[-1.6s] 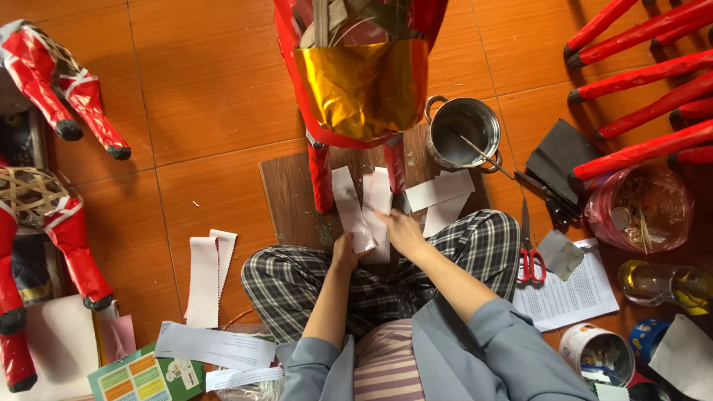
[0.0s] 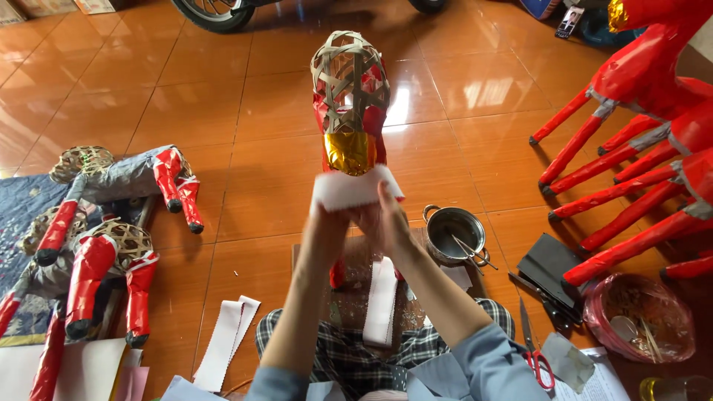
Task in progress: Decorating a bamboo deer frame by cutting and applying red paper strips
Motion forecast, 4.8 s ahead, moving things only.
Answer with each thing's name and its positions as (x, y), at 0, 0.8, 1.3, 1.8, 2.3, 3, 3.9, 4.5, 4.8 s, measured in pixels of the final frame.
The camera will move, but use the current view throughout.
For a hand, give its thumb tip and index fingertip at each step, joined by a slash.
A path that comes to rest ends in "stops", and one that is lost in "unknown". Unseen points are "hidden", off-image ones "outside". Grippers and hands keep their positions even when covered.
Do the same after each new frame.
red paper strip with white back: (356, 188) (356, 137) (359, 130) (354, 128) (357, 124) (348, 128) hidden hidden hidden
left hand: (336, 214)/(344, 211) (325, 110)/(321, 108) (360, 122)/(344, 113) (368, 129)/(351, 115) (368, 122)/(341, 115) (360, 134)/(341, 108) (344, 141)/(317, 107) (341, 119)/(361, 118) (338, 132)/(345, 132)
right hand: (383, 182)/(356, 184) (391, 137)/(371, 133) (380, 137)/(373, 159) (381, 140)/(391, 115) (372, 133)/(407, 87) (365, 118)/(383, 82) (362, 107)/(380, 71) (358, 109)/(378, 76) (354, 109)/(373, 77)

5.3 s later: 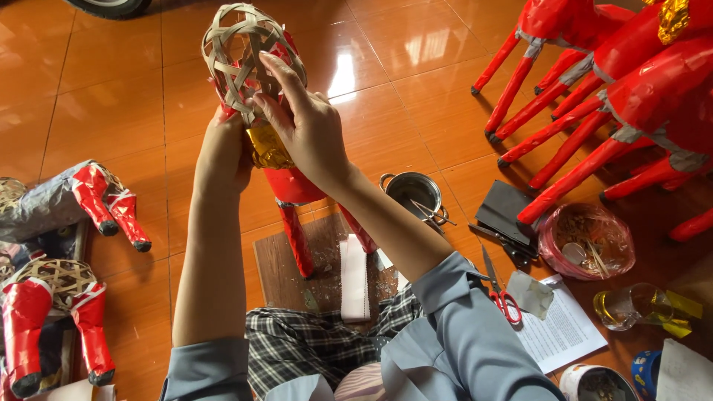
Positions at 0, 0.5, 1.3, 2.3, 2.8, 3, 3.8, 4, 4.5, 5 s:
red paper-covered bamboo deer frame: (273, 136) (273, 136) (279, 132) (277, 141) (285, 143) (282, 143) (288, 132) (262, 122) (260, 176) (271, 172)
left hand: (254, 115)/(256, 93) (235, 116)/(251, 95) (240, 91)/(214, 78) (215, 137)/(191, 105) (287, 167)/(248, 125) (284, 167)/(239, 124) (269, 267)/(267, 256) (248, 279)/(250, 267) (244, 285)/(230, 267) (306, 294)/(300, 284)
right hand: (258, 97)/(264, 61) (260, 97)/(267, 57) (276, 69)/(273, 54) (325, 70)/(316, 40) (341, 142)/(326, 117) (348, 165)/(327, 160) (267, 193)/(288, 187) (276, 201)/(284, 189) (296, 148)/(299, 134) (356, 259)/(339, 243)

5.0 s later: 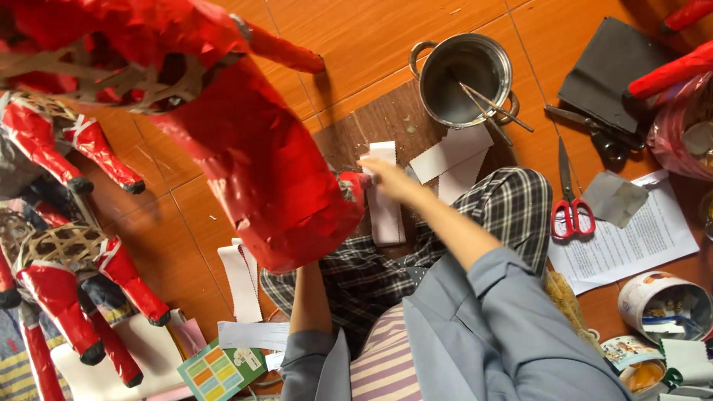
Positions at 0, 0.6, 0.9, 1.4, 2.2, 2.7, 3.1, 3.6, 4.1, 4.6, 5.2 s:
red paper-covered bamboo deer frame: (223, 117) (220, 112) (198, 120) (205, 120) (217, 137) (189, 158) (163, 228) stops
thin glue stick with swab tip: hidden hidden hidden hidden hidden hidden hidden (473, 114) (470, 111) (440, 152) (387, 196)
left hand: (324, 246)/(314, 232) (379, 200)/(372, 187) (351, 191)/(343, 180) (362, 205)/(353, 198) (373, 258)/(373, 246) (356, 252)/(353, 247) (364, 256)/(360, 256) (386, 245)/(362, 237) (374, 241)/(369, 238) (362, 225)/(358, 222) (375, 245)/(371, 234)
right hand: (381, 180)/(356, 162) (355, 183)/(354, 165) (364, 158)/(364, 141) (363, 159)/(362, 143) (356, 207)/(351, 173) (340, 214)/(336, 192) (374, 240)/(373, 239) (492, 145)/(487, 132) (479, 159)/(472, 144) (442, 175)/(439, 164) (408, 228)/(393, 212)

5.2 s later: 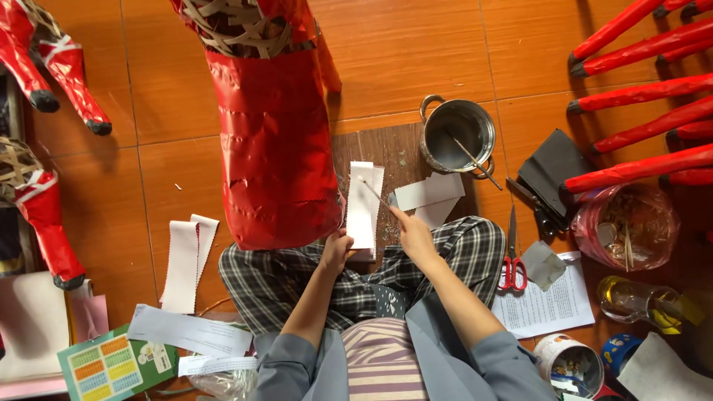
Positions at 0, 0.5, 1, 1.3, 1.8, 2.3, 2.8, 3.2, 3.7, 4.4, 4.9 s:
long red paper strip with white back: (363, 207) (365, 206) (359, 201) (361, 210) (357, 210) (358, 210) (360, 209) (359, 208) (355, 197) (365, 199) (384, 214)
thin glue stick with swab tip: (380, 197) (368, 215) (375, 219) (380, 222) (358, 191) (376, 193) (457, 138) (471, 154) hidden hidden hidden
left hand: (352, 243)/(349, 233) (358, 229)/(355, 228) (355, 228)/(353, 225) (358, 237)/(354, 234) (356, 239)/(350, 236) (355, 239)/(350, 235) (355, 236)/(349, 233) (358, 231)/(352, 231) (352, 220)/(358, 216) (357, 229)/(348, 209) (362, 250)/(372, 239)
right hand: (399, 224)/(389, 207) (392, 247)/(380, 227) (401, 290)/(391, 275) (397, 252)/(392, 237) (376, 220)/(371, 204) (394, 221)/(388, 204) (466, 168)/(462, 162) (404, 160)/(395, 140) (390, 191)/(385, 188) (372, 227)/(376, 229) (399, 227)/(388, 215)

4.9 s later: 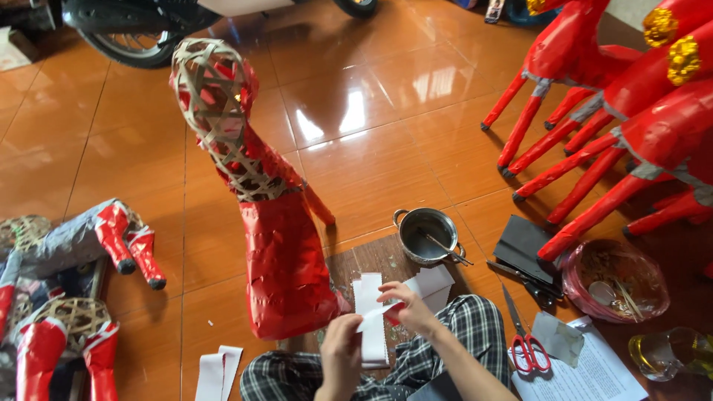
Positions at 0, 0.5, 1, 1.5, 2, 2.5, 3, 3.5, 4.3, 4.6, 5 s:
red paper-covered bamboo deer frame: (267, 200) (267, 200) (267, 200) (257, 188) (253, 188) (251, 178) (262, 174) (287, 198) stops
long red paper strip with white back: (379, 312) (308, 285) (272, 211) (268, 209) (269, 215) (270, 215) (271, 220) hidden hidden hidden hidden
short paper strip with white back: (428, 284) (428, 284) (428, 284) (428, 284) (428, 284) (428, 284) (428, 284) (428, 284) (425, 283) (382, 311) (375, 312)
left hand: (356, 334)/(360, 321) (260, 299)/(268, 299) (218, 206)/(234, 207) (229, 193)/(234, 197) (235, 199)/(240, 193) (228, 197)/(232, 190) (217, 208)/(216, 195) (260, 311)/(267, 311) (370, 339)/(378, 338) (375, 323)/(385, 330) (375, 331)/(378, 317)
right hand: (387, 315)/(375, 304) (352, 239)/(344, 243) (303, 175)/(299, 189) (293, 170)/(293, 180) (287, 175)/(281, 160) (300, 189)/(297, 165) (295, 189)/(292, 169) (369, 307)/(368, 293) (409, 291)/(404, 289) (384, 346)/(374, 334) (446, 255)/(444, 249)

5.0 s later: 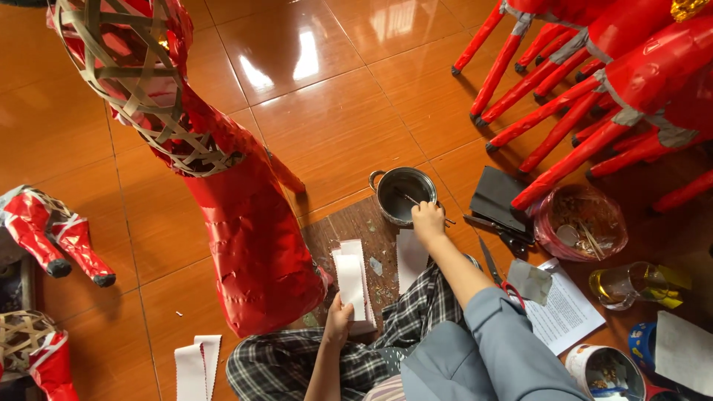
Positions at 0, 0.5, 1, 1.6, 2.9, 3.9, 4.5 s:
short paper strip with white back: (351, 285) (344, 269) (346, 282) (347, 277) (344, 282) (349, 284) (350, 285)
thin glue stick with swab tip: (414, 202) (420, 218) (402, 236) (356, 268) (356, 275) (380, 318) (396, 267)
left hand: (352, 303)/(354, 288) (355, 289)/(339, 271) (352, 293)/(345, 286) (348, 291)/(342, 302) (350, 296)/(340, 299) (349, 298)/(345, 297) (354, 293)/(354, 294)
right hand: (419, 217)/(417, 212) (417, 236)/(416, 230) (405, 236)/(398, 236) (383, 288)/(371, 276) (385, 300)/(371, 285) (412, 349)/(397, 335) (408, 288)/(400, 274)

